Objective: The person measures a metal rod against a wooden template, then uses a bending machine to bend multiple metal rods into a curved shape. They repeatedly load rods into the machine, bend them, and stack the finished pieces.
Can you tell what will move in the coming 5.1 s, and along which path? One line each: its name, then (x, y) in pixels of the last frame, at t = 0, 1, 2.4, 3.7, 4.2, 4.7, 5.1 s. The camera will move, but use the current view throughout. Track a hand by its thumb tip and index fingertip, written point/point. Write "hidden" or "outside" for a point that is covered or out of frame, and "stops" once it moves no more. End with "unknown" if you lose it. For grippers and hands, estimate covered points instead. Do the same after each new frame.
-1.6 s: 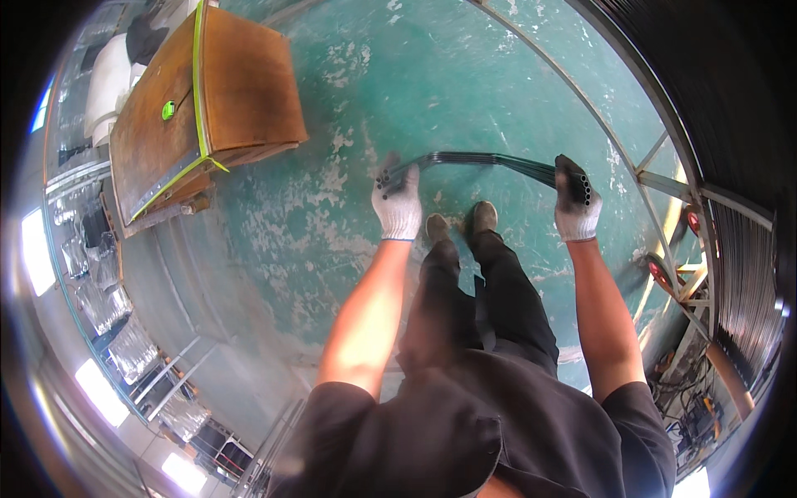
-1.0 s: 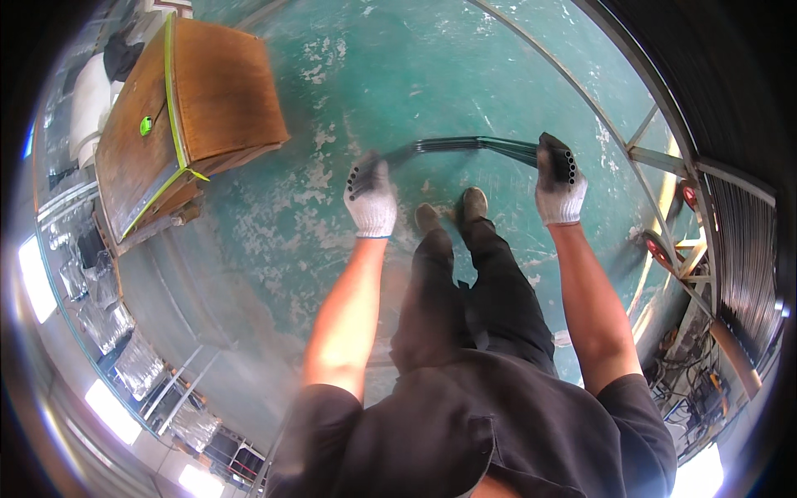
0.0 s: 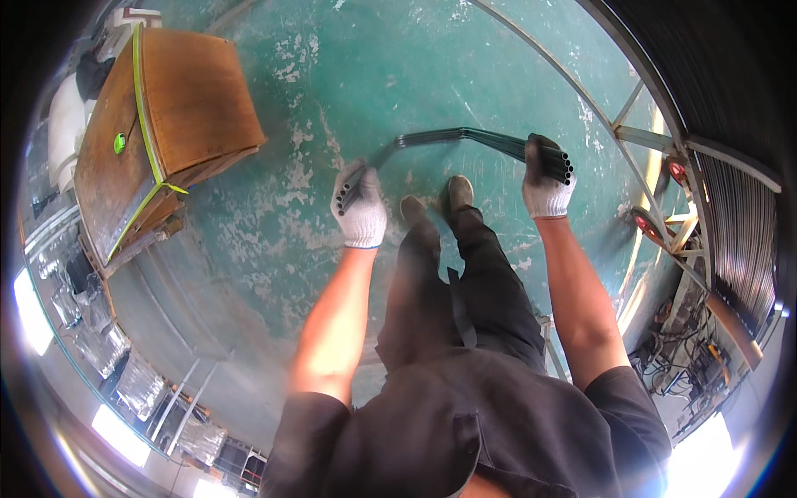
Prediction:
bundle of U-shaped black metal rods: (433, 136) (447, 137) (457, 142) (618, 104) (607, 99) stops
single U-shaped black metal rod: hidden hidden hidden hidden (606, 108) (507, 20) (259, 120)
left hand: (371, 169)/(361, 161) (366, 169)/(363, 164) (361, 169)/(356, 164) (588, 40)/(571, 36) (565, 48)/(557, 41) (479, 59)/(471, 46) (172, 71)/(188, 63)
right hand: (533, 146)/(529, 140) (528, 147)/(529, 136) (523, 153)/(526, 143) (656, 138)/(653, 147) (647, 160)/(644, 164) (552, 24)/(553, 22) unknown

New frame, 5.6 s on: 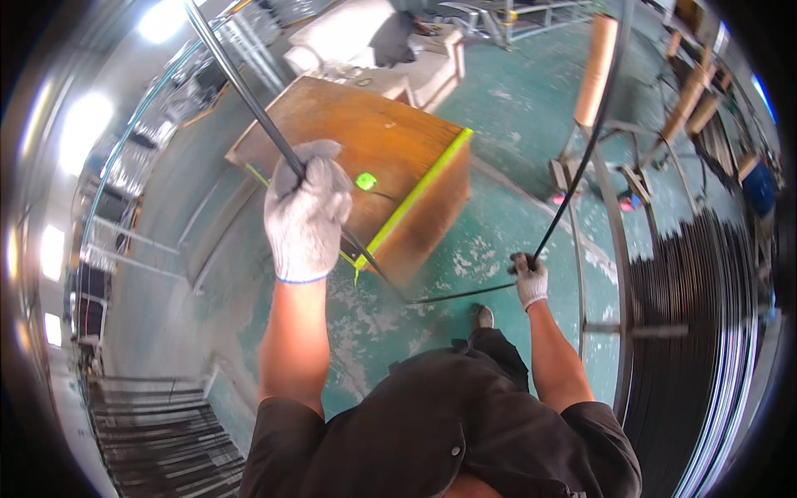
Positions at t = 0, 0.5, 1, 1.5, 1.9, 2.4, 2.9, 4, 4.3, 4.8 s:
single U-shaped black metal rod: (463, 294) (419, 231) (402, 211) (416, 214) (415, 212) (405, 204) (387, 186) (387, 186) (387, 186) (394, 194)
green tape measure: (365, 182) (365, 182) (365, 182) (365, 182) (365, 182) (371, 185) (372, 162) (388, 198) (428, 306) (434, 306)
left hand: (318, 161)/(331, 148) (350, 227)/(345, 224) (373, 231)/(372, 225) (399, 233)/(399, 230) (402, 233)/(399, 225) (382, 228)/(375, 221) (356, 189)/(341, 188) (404, 217)/(398, 224) (445, 328)/(450, 334) (413, 297)/(427, 302)
right hand: (516, 256)/(515, 256) (430, 156)/(433, 159) (410, 167)/(407, 155) (433, 173)/(426, 164) (430, 196)/(422, 189) (377, 188)/(362, 185) (371, 155)/(371, 169) (375, 194)/(382, 194) (335, 87)/(345, 92) (416, 225)/(401, 217)

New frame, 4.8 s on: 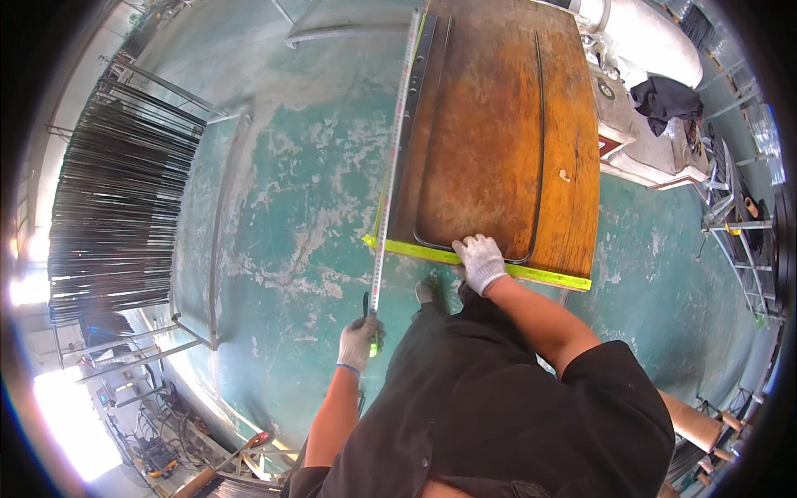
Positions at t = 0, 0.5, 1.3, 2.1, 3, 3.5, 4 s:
green tape measure: (372, 344) (402, 285) (412, 205) (401, 223) (403, 319) (402, 324) (402, 327)
left hand: (373, 314)/(379, 324) (406, 250)/(409, 264) (418, 178)/(420, 193) (413, 196)/(415, 209) (406, 292)/(412, 307) (406, 298)/(413, 311) (406, 305)/(412, 313)

